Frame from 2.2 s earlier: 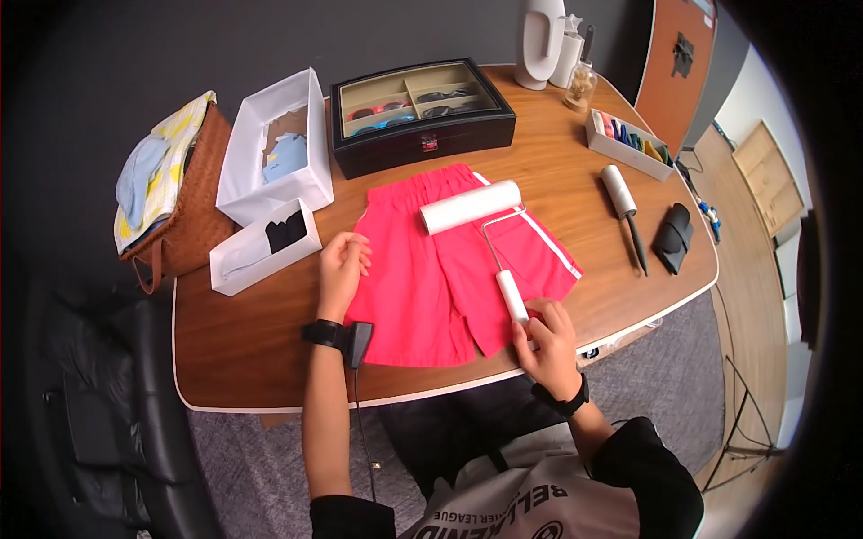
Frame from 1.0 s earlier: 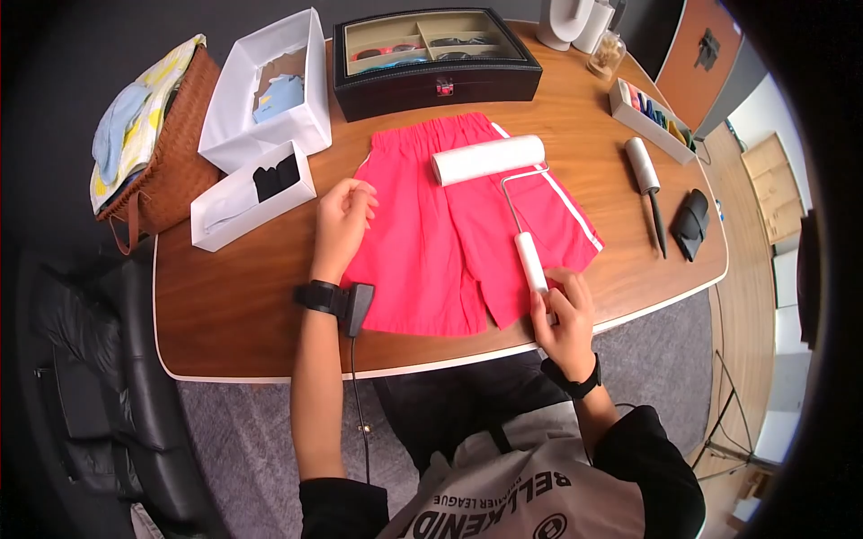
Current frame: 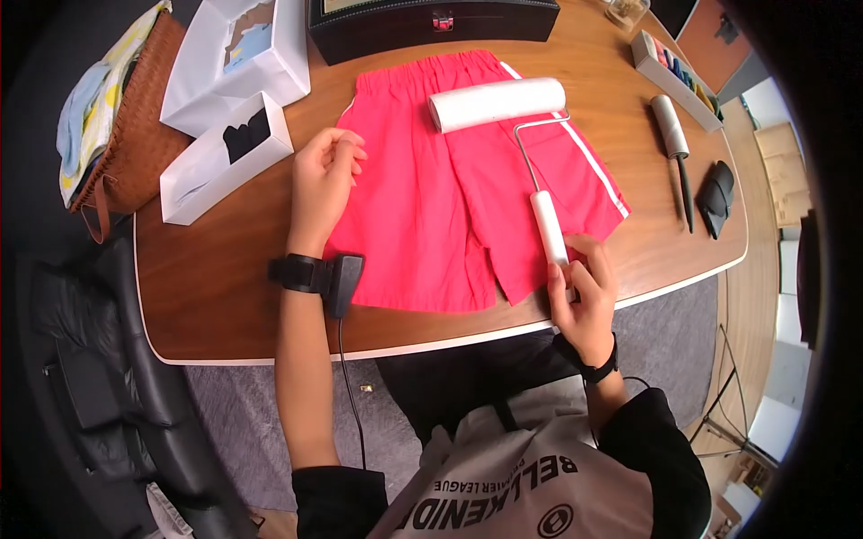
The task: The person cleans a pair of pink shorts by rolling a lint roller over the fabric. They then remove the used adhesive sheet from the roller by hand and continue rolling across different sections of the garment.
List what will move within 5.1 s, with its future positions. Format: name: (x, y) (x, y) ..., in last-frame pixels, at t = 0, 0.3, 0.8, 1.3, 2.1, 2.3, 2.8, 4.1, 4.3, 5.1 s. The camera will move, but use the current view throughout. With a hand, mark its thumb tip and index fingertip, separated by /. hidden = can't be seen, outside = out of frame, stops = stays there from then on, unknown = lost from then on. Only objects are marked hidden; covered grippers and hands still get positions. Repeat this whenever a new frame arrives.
left hand: (349, 136)/(362, 145) (351, 136)/(362, 145) (348, 127)/(359, 136) stops

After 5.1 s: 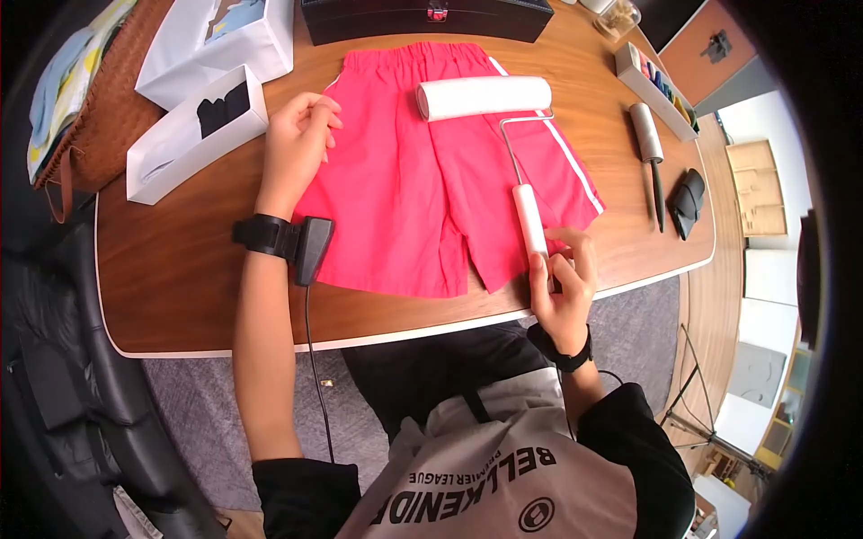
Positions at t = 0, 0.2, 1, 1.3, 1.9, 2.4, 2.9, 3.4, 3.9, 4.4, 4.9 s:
large white lint roller with white handle: (484, 97) (483, 96) (492, 108) (483, 100) (489, 101) (496, 105) (499, 101) stops
left hand: (327, 102)/(338, 112) (328, 102)/(339, 112) (332, 109)/(342, 118) (328, 104)/(337, 114) (331, 101)/(331, 124) (339, 108)/(337, 122) (330, 103)/(327, 123) stops
right hand: (538, 255)/(551, 277) (537, 255)/(549, 276) (535, 250)/(544, 267) (539, 251)/(546, 270) (544, 265)/(561, 282) (542, 268)/(555, 282) (542, 267)/(552, 278) (544, 270)/(556, 281) (536, 273)/(555, 279) stops

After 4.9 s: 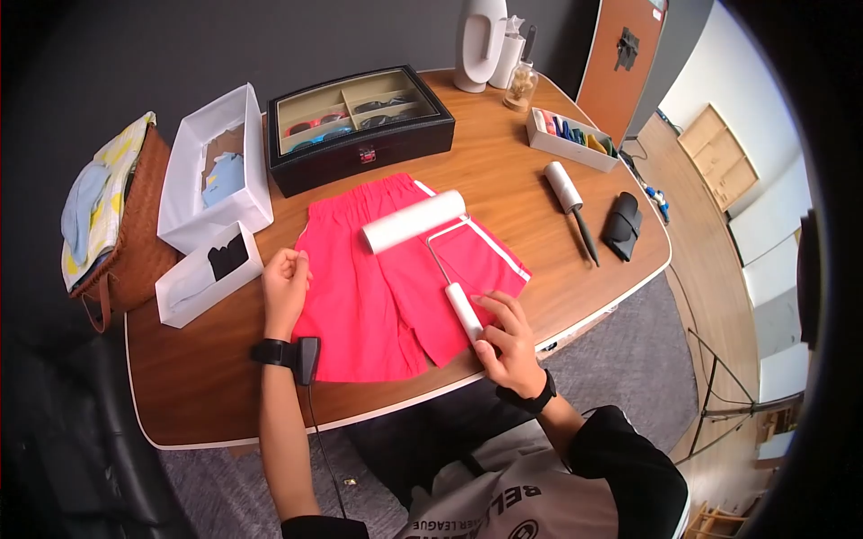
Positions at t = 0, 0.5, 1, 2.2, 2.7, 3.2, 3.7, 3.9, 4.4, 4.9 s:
large white lint roller with white handle: (414, 221) (412, 218) (410, 219) (406, 217) (399, 209) (404, 214) stops
right hand: (473, 345)/(487, 342) (469, 345)/(485, 340) (464, 340)/(483, 340) (465, 335)/(488, 340) (458, 335)/(478, 329) (462, 337)/(483, 336) (467, 331)/(477, 331) stops

